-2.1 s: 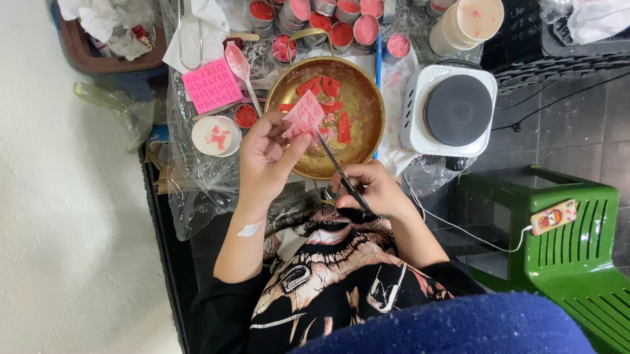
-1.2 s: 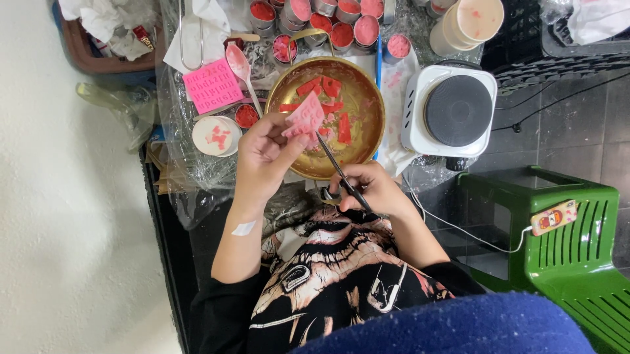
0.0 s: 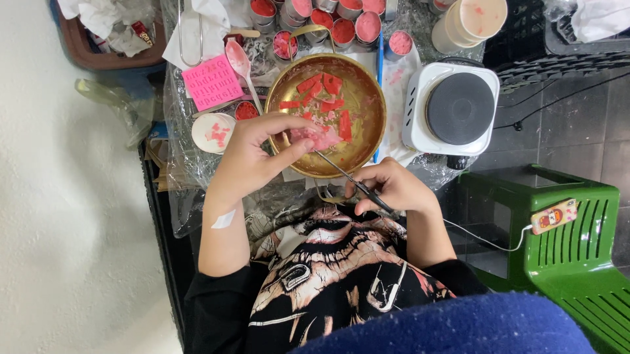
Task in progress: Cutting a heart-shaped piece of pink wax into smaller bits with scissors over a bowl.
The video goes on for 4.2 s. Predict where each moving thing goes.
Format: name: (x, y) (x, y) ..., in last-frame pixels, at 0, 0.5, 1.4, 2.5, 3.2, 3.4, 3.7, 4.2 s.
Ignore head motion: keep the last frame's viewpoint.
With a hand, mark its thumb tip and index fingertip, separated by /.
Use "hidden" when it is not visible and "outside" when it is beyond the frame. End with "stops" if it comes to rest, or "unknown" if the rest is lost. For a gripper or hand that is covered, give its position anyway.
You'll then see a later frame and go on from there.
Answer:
pink wax sheet: (317, 137) (321, 141) (320, 145) (329, 148) (338, 135) (340, 129) stops
left hand: (308, 143)/(312, 124) (320, 148)/(317, 137) (311, 141)/(322, 133) (322, 146)/(325, 132) (324, 142)/(329, 121) (340, 157)/(314, 121) (331, 145)/(315, 130) (320, 141)/(314, 127)
right hand: (357, 213)/(353, 195) (358, 213)/(354, 195) (372, 221)/(359, 201) (364, 218)/(358, 198) (365, 210)/(359, 193) (361, 208)/(359, 189) stops

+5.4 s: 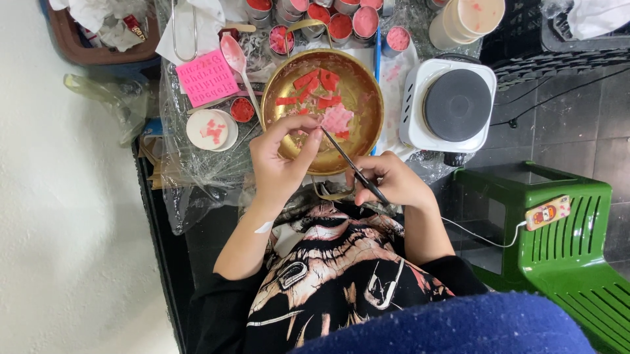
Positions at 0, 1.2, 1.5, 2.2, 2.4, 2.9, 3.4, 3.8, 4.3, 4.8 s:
black-handled scissors: (355, 169) (367, 162) (367, 163) (387, 141) (367, 126) (378, 114) stops
pink wax sheet: (337, 119) (332, 124) (332, 124) (338, 134) (345, 143) (346, 138) stops
tiny pink wax cutout: hidden hidden hidden hidden (331, 145) (260, 124) (204, 132) (210, 139) (209, 144) (212, 145)
left hand: (317, 132)/(312, 123) (317, 137)/(315, 127) (315, 136)/(315, 126) (319, 140)/(317, 129) (328, 151)/(328, 140) (258, 128)/(252, 122) (206, 135)/(192, 134) (213, 144)/(203, 136) (208, 153)/(207, 147) (209, 155)/(210, 146)
right hand: (355, 203)/(353, 184) (369, 200)/(374, 174) (366, 196)/(374, 172) (362, 164)/(369, 126) (345, 147)/(349, 141) (353, 139)/(355, 134) (356, 134)/(356, 133) (351, 136)/(352, 132) stops

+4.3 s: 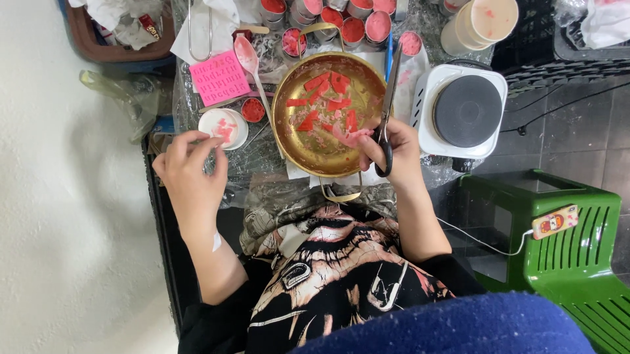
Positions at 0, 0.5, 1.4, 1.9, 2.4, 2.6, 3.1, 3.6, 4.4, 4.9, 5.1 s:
black-handled scissors: (387, 112) (386, 112) (385, 113) (385, 114) (384, 114) (385, 114) (384, 111) (374, 114) (351, 169) (343, 173) (343, 173)
pink wax sheet: (351, 137) (350, 137) (350, 137) (351, 137) (350, 137) (350, 138) (347, 139) (343, 146) (312, 106) (321, 115) (325, 117)
left hand: (219, 149)/(219, 143) (220, 151)/(221, 143) (215, 146)/(216, 139) (213, 146)/(212, 141) (215, 147)/(214, 142) (217, 149)/(217, 142) (263, 143)/(254, 123) (335, 151)/(338, 129) (296, 115)/(298, 106) (298, 123)/(301, 116) (302, 125)/(302, 117)
right hand: (360, 138)/(362, 136) (360, 138)/(362, 138) (359, 139)/(360, 138) (359, 139)/(360, 138) (360, 139)/(361, 138) (360, 138)/(361, 139) (361, 138)/(361, 138) (354, 139)/(355, 133) (344, 192)/(343, 190) (336, 198)/(336, 195) (337, 199)/(338, 194)

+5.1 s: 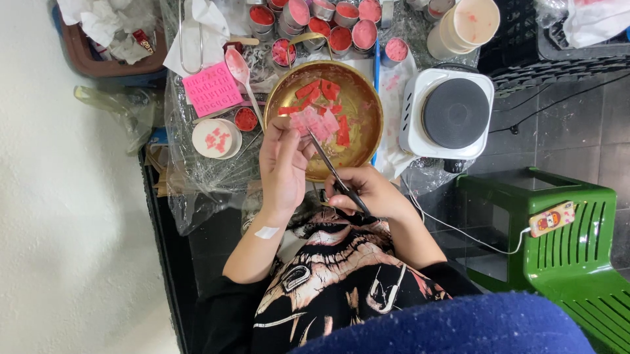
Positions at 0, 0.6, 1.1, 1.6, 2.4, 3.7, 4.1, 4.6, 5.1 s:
black-handled scissors: (337, 177) (338, 178) (340, 179) (340, 180) (348, 181) stops
pink wax sheet: (315, 123) (318, 125) (320, 132) (320, 135) (319, 142) (318, 147) (320, 150) (322, 152) (316, 149)
left hand: (293, 132)/(293, 124) (298, 135)/(295, 132) (303, 141)/(290, 124) (300, 143)/(292, 127) (299, 146)/(299, 132) (303, 148)/(306, 135) (302, 149)/(306, 138) stops
right hand: (331, 203)/(333, 198) (330, 203)/(337, 196) (338, 209)/(336, 196) (343, 213)/(334, 200) (351, 214)/(344, 198) (346, 216)/(341, 198) (354, 218)/(343, 203) (349, 217)/(341, 203) (351, 217)/(350, 203)

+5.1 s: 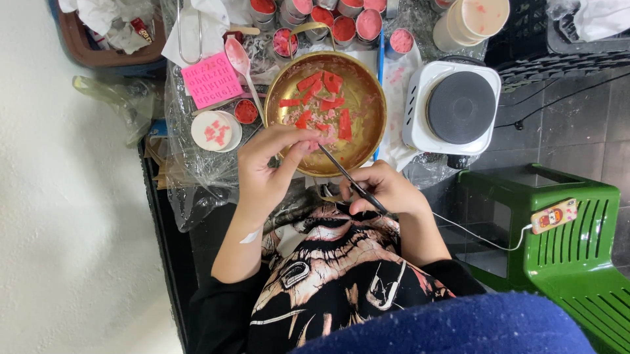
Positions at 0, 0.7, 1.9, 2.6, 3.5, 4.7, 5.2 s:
right hand: (351, 213)/(351, 199) (362, 215)/(363, 201) (349, 213)/(343, 197) (349, 211)/(353, 195) (352, 212)/(353, 195) (344, 214)/(341, 194) (343, 212)/(342, 191)

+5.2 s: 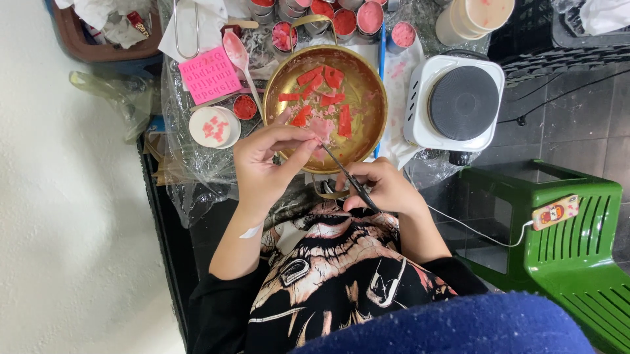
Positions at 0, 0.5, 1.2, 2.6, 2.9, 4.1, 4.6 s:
black-handled scissors: (348, 177) (350, 177) (345, 176) (364, 166) (365, 125) (371, 159) (368, 177)
pink wax sheet: (320, 130) (318, 129) (311, 129) (319, 125) (327, 137) (315, 144) (301, 141)
left hand: (310, 143)/(309, 137) (310, 146)/(308, 134) (308, 146)/(306, 136) (318, 126)/(312, 101) (330, 137)/(320, 136) (312, 140)/(313, 129) (309, 131)/(317, 115)
right hand: (343, 209)/(342, 189) (345, 210)/(343, 188) (339, 206)/(344, 189) (349, 188)/(356, 172) (345, 151)/(343, 142) (357, 184)/(346, 173) (363, 206)/(365, 186)

